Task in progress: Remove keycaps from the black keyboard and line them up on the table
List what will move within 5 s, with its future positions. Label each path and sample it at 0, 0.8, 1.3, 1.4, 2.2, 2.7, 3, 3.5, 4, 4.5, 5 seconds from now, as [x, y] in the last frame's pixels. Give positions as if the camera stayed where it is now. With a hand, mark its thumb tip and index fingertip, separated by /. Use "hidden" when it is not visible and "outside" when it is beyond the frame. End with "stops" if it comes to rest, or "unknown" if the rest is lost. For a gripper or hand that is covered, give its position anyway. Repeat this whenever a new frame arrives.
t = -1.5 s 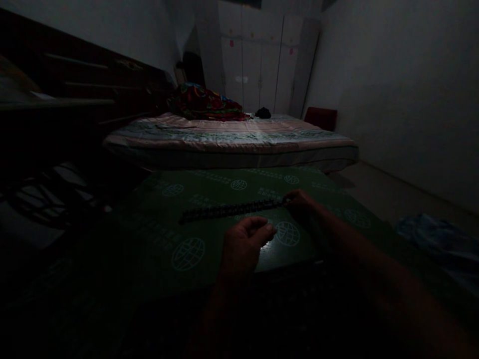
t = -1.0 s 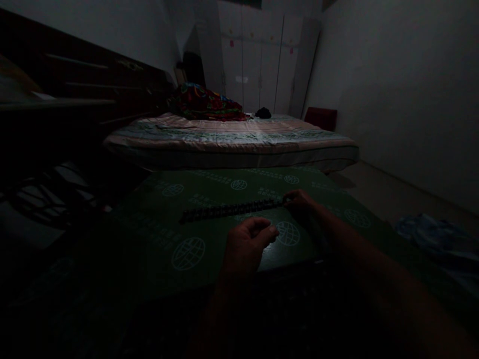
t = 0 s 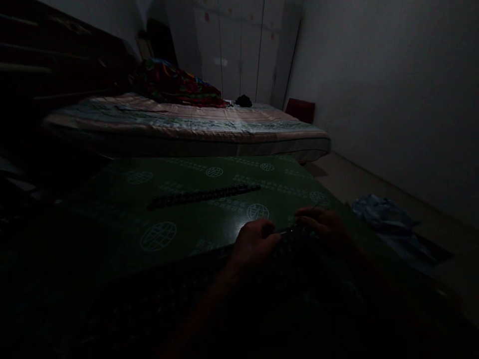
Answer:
metal tweezers: [298, 220] [292, 229] [290, 231] [290, 231] [292, 228] [292, 228] [291, 231] [310, 217] [308, 222] [307, 221] [291, 222]
left hand: [279, 234]/[279, 234] [279, 244]/[282, 245] [280, 247]/[282, 247] [280, 247]/[281, 248] [282, 250]/[284, 247] [282, 250]/[283, 245] [282, 249]/[282, 245] [282, 248]/[281, 245] [294, 241]/[293, 248] [294, 239]/[290, 242] [276, 239]/[276, 244]
right hand: [300, 218]/[296, 217] [297, 233]/[295, 232] [296, 235]/[293, 232] [296, 236]/[292, 234] [297, 233]/[295, 232] [295, 231]/[293, 230] [291, 233]/[289, 234] [299, 223]/[298, 223] [306, 216]/[302, 222] [302, 216]/[301, 232] [297, 226]/[291, 216]

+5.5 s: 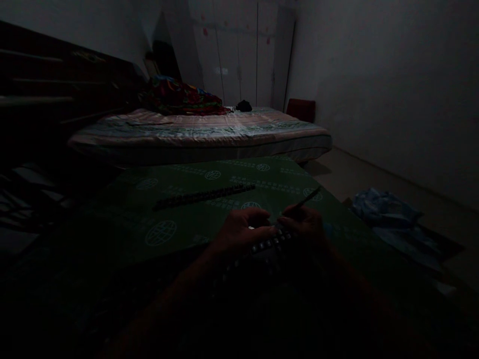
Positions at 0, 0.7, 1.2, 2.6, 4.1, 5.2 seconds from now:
metal tweezers: [301, 203] [295, 203] [296, 210] [293, 208] [291, 211] [286, 213]
left hand: [274, 231]/[271, 220] [277, 239]/[281, 238] [275, 240]/[278, 237] [274, 228]/[275, 232] stops

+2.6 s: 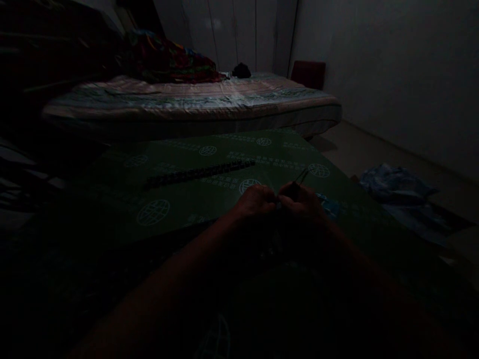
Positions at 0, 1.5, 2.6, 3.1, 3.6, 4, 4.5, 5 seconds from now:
metal tweezers: [296, 184] [294, 188] [288, 190] [288, 189] [285, 188] [284, 189] [285, 187] [290, 187]
left hand: [273, 207]/[274, 211] [278, 210]/[277, 212] [278, 211]/[275, 213] [276, 207]/[272, 210] [277, 208]/[273, 210] [278, 211]/[274, 213] [255, 203]/[259, 205] [275, 216]/[276, 216]
right hand: [280, 198]/[280, 199] [282, 205]/[283, 201] [279, 204]/[279, 202] [279, 202]/[278, 201] [277, 204]/[276, 200] [275, 207]/[274, 200] [273, 203]/[277, 205] [275, 195]/[278, 203]

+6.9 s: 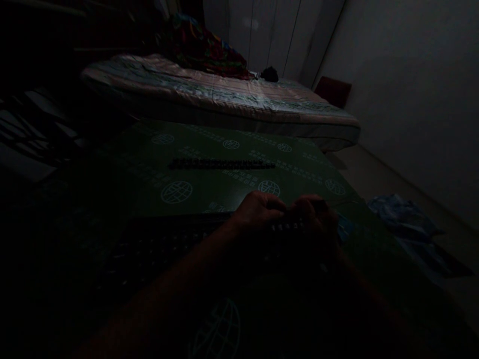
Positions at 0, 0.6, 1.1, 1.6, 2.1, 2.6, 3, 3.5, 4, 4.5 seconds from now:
metal tweezers: [317, 205] [302, 189] [291, 178] [281, 159] [279, 159] [279, 160] [282, 158] [328, 169] [325, 222] [346, 246]
black keycap: [290, 209] [286, 201] [279, 188] [277, 166] stops
left hand: [286, 217]/[290, 216] [285, 205]/[282, 201] [276, 195]/[271, 190] [276, 203]/[277, 206] [276, 206]/[276, 211] [277, 207]/[277, 213] [278, 210]/[278, 214] [290, 212]/[290, 214] [301, 232]/[296, 237] [303, 259]/[300, 259]
right hand: [302, 203]/[297, 207] [301, 207]/[292, 201] [285, 191]/[282, 187] [278, 169]/[277, 168] [277, 169]/[275, 168] [277, 170]/[275, 167] [277, 166]/[277, 164] [321, 169]/[302, 184] [313, 228]/[307, 223] [318, 264]/[313, 256]

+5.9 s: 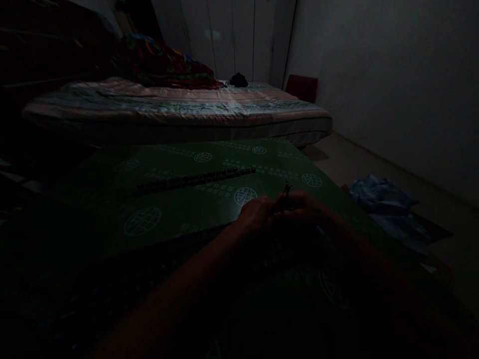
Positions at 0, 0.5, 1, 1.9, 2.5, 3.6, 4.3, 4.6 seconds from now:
metal tweezers: [283, 198] [280, 198] [288, 193] [300, 196] hidden hidden hidden hidden
black keycap: hidden hidden hidden hidden hidden hidden [84, 288] [128, 257]
left hand: [277, 218]/[272, 216] [274, 219]/[272, 222] [275, 221]/[278, 221] [270, 214]/[274, 216] [256, 228]/[259, 224] [190, 244]/[207, 227] [204, 244]/[211, 230] [209, 236]/[216, 225]
right hand: [279, 218]/[273, 214] [276, 217]/[273, 215] [274, 200]/[276, 209] [282, 197]/[280, 205] [261, 214]/[261, 223] [201, 221]/[215, 224] [229, 236]/[220, 228] [224, 236]/[221, 230]

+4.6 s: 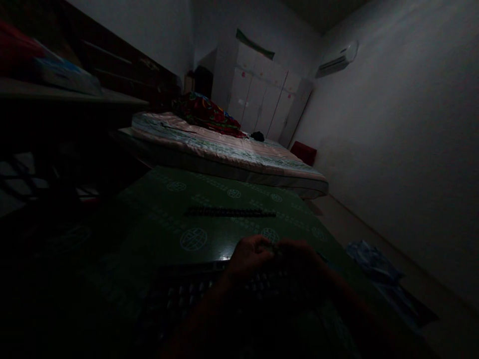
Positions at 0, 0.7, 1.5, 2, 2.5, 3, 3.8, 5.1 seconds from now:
metal tweezers: hidden hidden [280, 210] [280, 210] hidden hidden hidden [328, 245]
black keycap: [275, 248] [280, 213] stops
left hand: [274, 255]/[273, 250] [266, 255]/[267, 258] [265, 267]/[266, 263] [267, 265]/[268, 266] [267, 266]/[269, 265] [280, 268]/[282, 271] [302, 291]/[303, 294] [317, 266]/[314, 267]
right hand: [280, 259]/[274, 254] [281, 218]/[280, 218] stops

